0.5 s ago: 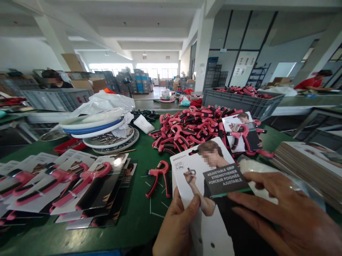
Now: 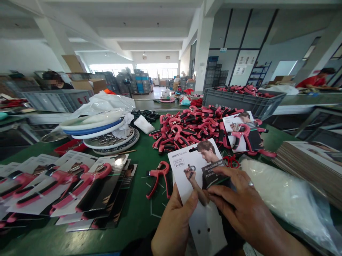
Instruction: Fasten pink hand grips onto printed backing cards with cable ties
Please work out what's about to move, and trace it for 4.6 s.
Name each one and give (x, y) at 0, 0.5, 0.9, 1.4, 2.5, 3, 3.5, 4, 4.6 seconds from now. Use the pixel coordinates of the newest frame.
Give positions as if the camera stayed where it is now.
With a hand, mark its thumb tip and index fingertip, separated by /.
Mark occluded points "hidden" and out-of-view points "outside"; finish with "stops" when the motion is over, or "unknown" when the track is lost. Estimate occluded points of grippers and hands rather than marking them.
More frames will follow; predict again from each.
printed backing card: (204, 196) (204, 195) (205, 193) (207, 193) (210, 188) (214, 191) (220, 194) (224, 200) (216, 193)
white cable tie: hidden hidden (214, 177) (217, 178) (219, 168) (223, 173) (232, 173) (234, 177) (217, 159)
left hand: (197, 189)/(185, 171) (193, 180)/(185, 168) (194, 178)/(185, 166) (196, 178)/(190, 167) (202, 178)/(186, 162) (203, 176)/(190, 161) (207, 177)/(195, 160) (212, 178)/(202, 166) (204, 184)/(187, 164)
right hand: (215, 191)/(208, 191) (211, 187)/(209, 190) (213, 187)/(208, 186) (216, 189)/(213, 189) (219, 187)/(212, 184) (221, 185)/(215, 187) (228, 189)/(221, 187) (227, 191)/(222, 195) (233, 201)/(229, 203)

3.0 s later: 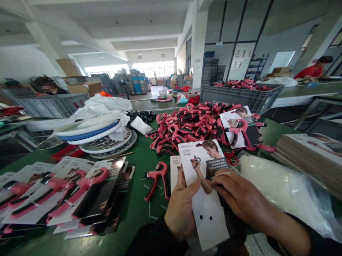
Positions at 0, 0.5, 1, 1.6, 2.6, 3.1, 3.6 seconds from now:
printed backing card: (211, 192) (217, 194) (221, 200) (212, 194) (200, 195) stops
white cable tie: hidden hidden hidden hidden (223, 161) (234, 156) (224, 176)
white cable tie: (220, 173) (229, 172) (231, 176) (213, 158) (185, 156) (186, 156) (189, 155)
left hand: (199, 176)/(186, 161) (203, 178)/(191, 160) (208, 178)/(198, 166) (200, 184)/(184, 165) (182, 209)/(173, 193) (183, 216)/(172, 197) (187, 212)/(178, 197)
right hand: (218, 185)/(212, 188) (225, 189)/(217, 187) (224, 190)/(220, 195) (230, 201)/(226, 204) (221, 173)/(222, 171) (236, 149)/(235, 153) (226, 167)/(226, 171)

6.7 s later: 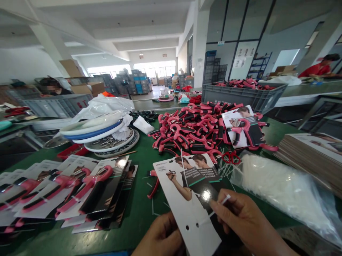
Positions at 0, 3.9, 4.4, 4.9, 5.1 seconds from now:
printed backing card: (195, 201) (204, 206) (208, 208) (199, 204) (200, 201)
white cable tie: (214, 211) (210, 241) (211, 244) (212, 226) (212, 222)
white cable tie: (183, 164) hidden (166, 169) (192, 179) (197, 173)

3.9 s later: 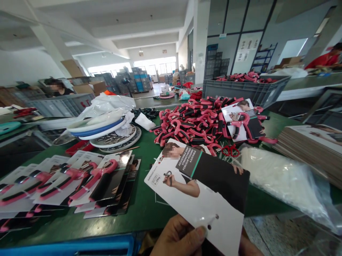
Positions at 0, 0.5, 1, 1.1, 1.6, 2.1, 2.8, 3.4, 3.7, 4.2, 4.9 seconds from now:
printed backing card: (202, 192) (202, 194) (193, 191) (193, 187) (204, 173) stops
pink hand grip: hidden hidden hidden hidden hidden (223, 143) (220, 141) (216, 139) (227, 138) (246, 122) (202, 166)
white cable tie: (207, 220) (204, 223) (206, 205) (206, 201) (207, 188) stops
white cable tie: hidden (166, 157) (190, 166) (194, 161) hidden hidden hidden hidden hidden hidden (201, 144)
left hand: (203, 228)/(211, 224) (197, 228)/(205, 222) (194, 218)/(200, 211) (197, 218)/(203, 211) (190, 183)/(191, 179) (180, 187)/(175, 174) (190, 197)/(188, 187) (193, 203)/(192, 188) (192, 197)/(193, 184) (194, 195)/(196, 181) (190, 192)/(187, 171)

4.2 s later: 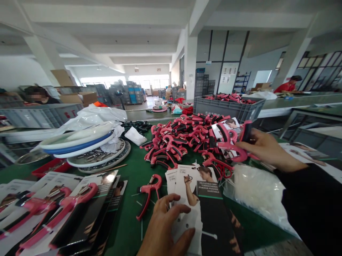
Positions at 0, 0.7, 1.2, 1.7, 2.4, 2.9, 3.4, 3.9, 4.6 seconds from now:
pink hand grip: (235, 142) (196, 193) (196, 200) (193, 204) stops
left hand: (188, 230)/(190, 210) (184, 226)/(180, 198) (185, 228)/(195, 210) (179, 239)/(190, 212) (190, 185)/(190, 179) (193, 189)/(198, 191) (192, 195)/(198, 198) (190, 194)/(200, 197) (197, 208)/(201, 200)
right hand: (233, 142)/(234, 140) (210, 196)/(199, 187) (212, 213)/(199, 208) (199, 203)/(197, 206) (195, 199)/(193, 200) (194, 199)/(206, 197) (194, 201)/(204, 201) (195, 202)/(204, 200) (204, 207)/(194, 205)

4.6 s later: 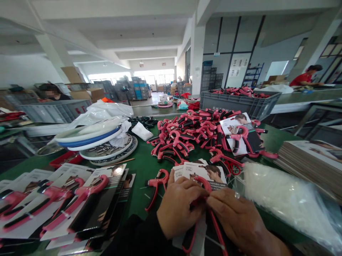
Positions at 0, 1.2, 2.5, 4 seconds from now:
printed backing card: (206, 210) (206, 210) (205, 212) (206, 219)
pink hand grip: (202, 201) (205, 203) (201, 203) (203, 213)
white cable tie: (213, 241) (213, 241) (213, 241) (228, 242)
white cable tie: hidden (208, 193) (206, 200) hidden
left hand: (206, 205)/(211, 197) (207, 242)/(209, 213) (205, 209)/(207, 194) (173, 224)/(176, 215)
right hand: (214, 204)/(205, 202) (211, 175)/(211, 183) (225, 225)/(217, 231) (245, 246)/(227, 238)

